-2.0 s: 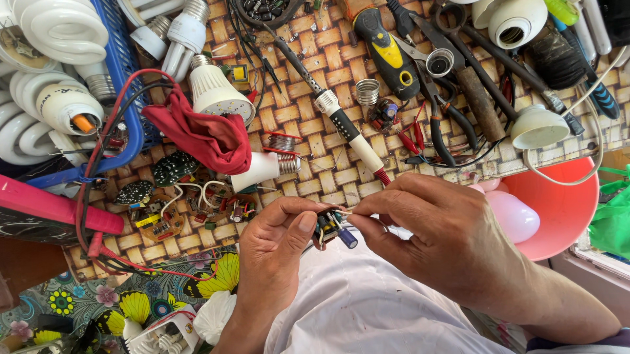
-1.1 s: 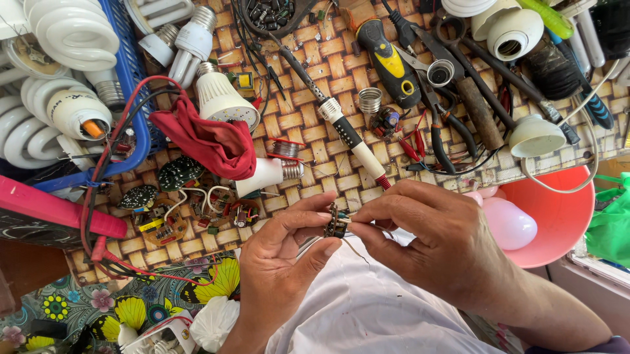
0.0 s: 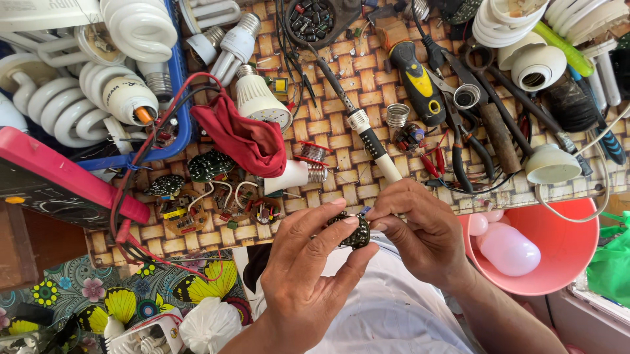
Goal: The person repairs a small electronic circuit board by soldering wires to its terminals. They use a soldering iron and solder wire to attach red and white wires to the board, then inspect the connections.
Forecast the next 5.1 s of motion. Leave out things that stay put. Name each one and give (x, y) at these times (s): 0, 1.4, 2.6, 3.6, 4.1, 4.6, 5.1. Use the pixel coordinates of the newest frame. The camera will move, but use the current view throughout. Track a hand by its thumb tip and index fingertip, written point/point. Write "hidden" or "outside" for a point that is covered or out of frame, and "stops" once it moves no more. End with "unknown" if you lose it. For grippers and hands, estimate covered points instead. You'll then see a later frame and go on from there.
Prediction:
small round green circuit board with wires: (352, 230) (357, 240) (366, 242) (338, 232) (324, 229) (302, 232) (299, 234)
left hand: (375, 245)/(352, 224) (343, 233)/(358, 223) (360, 260)/(362, 230) (365, 255)/(345, 213) (328, 236)/(328, 213) (306, 237)/(307, 209) (304, 240)/(310, 218)
right hand: (380, 223)/(370, 217) (373, 240)/(379, 220) (386, 246)/(385, 235) (367, 223)/(357, 211) (351, 228)/(352, 213) (323, 220)/(325, 211) (321, 211)/(322, 203)

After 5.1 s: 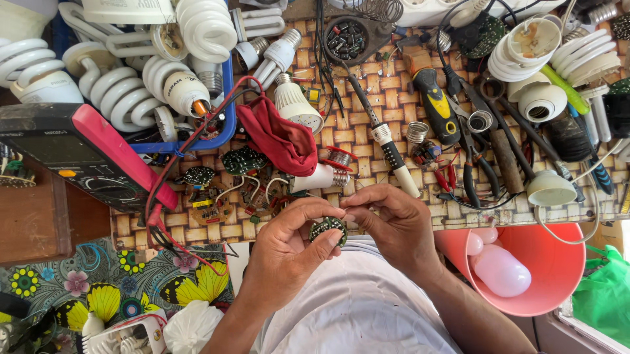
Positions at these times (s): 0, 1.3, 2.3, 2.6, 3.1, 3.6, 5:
small round green circuit board with wires: (328, 231) (303, 227) (314, 203) (315, 202) (321, 201) (327, 203) (334, 210)
left hand: (336, 235)/(342, 216) (306, 227)/(311, 209) (323, 200)/(321, 184) (323, 198)/(320, 180) (328, 198)/(326, 183) (332, 209)/(332, 181) (340, 209)/(346, 190)
right hand: (347, 213)/(348, 206) (365, 191)/(369, 193) (341, 223)/(334, 212) (356, 194)/(356, 195) (340, 214)/(341, 209) (340, 216)/(346, 208) (348, 219)/(357, 214)

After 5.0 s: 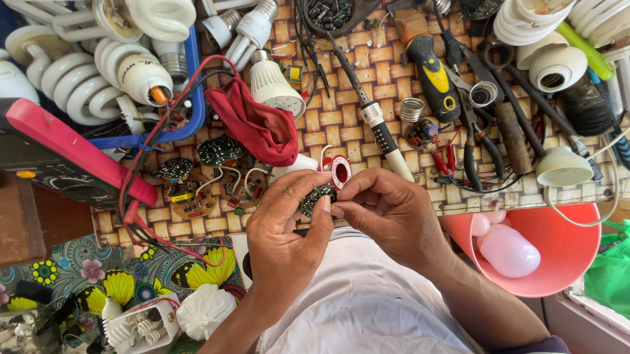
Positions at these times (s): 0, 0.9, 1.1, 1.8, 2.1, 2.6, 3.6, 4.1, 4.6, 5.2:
small round green circuit board with wires: (318, 201) (328, 191) (333, 189) (316, 186) (311, 185) stops
soldering iron with black and white handle: (376, 121) (376, 121) (376, 121) (432, 159) (445, 198) (444, 202) (440, 204) stops
left hand: (322, 200)/(328, 178) (331, 193)/(338, 172) (338, 189)/(344, 170) (322, 187)/(332, 167) (317, 186)/(328, 164) (316, 186)/(327, 164) (315, 188)/(327, 167) (313, 186)/(324, 164) (313, 190)/(326, 167) (314, 192)/(326, 167)
right hand: (335, 209)/(345, 203) (472, 134)/(473, 128) (428, 161)/(430, 153) (437, 180)/(446, 158) (439, 211)/(464, 193) (434, 211)/(460, 198) (431, 214)/(456, 201) stops

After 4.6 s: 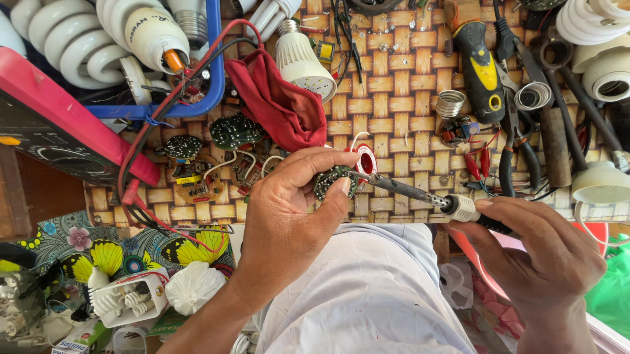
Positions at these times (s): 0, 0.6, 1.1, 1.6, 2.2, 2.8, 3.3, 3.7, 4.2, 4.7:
small round green circuit board with wires: (336, 184) (337, 183) (338, 188) (337, 186) (337, 184) (338, 182) (343, 195) (338, 206) (314, 191) (289, 183)
soldering iron with black and white handle: (467, 210) (467, 209) (471, 211) (474, 210) (475, 210) (473, 209) (485, 211) (462, 173) (434, 124) (411, 100)
left hand: (341, 186)/(358, 162) (342, 189)/(359, 162) (344, 198)/(363, 165) (341, 196)/(360, 161) (346, 190)/(362, 159) (347, 190)/(363, 160) (351, 205)/(363, 169) (349, 202)/(358, 173) (324, 192)/(323, 159) (299, 186)/(291, 152)
right hand: (457, 218)/(487, 211) (455, 218)/(489, 212) (459, 216)/(490, 212) (471, 215)/(496, 215) (472, 217)/(499, 222) (465, 216)/(496, 217) (473, 227)/(511, 212) (464, 205)/(475, 181) (434, 150)/(425, 131) (394, 130)/(402, 107)

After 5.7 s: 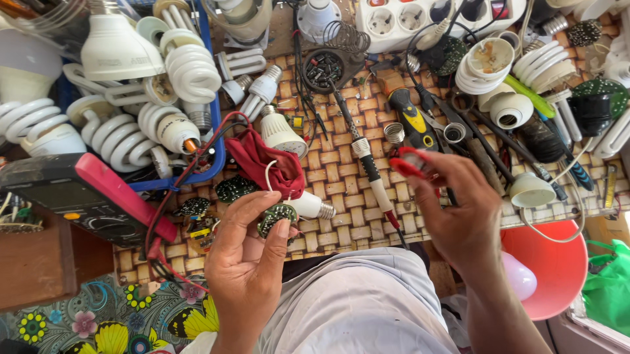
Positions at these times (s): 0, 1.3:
small round green circuit board with wires: (278, 220) (402, 211)
red spool of solder wire: (411, 163) (472, 120)
left hand: (283, 225)/(275, 199) (390, 215)/(397, 189)
right hand: (411, 177)/(422, 154) (438, 226)/(440, 203)

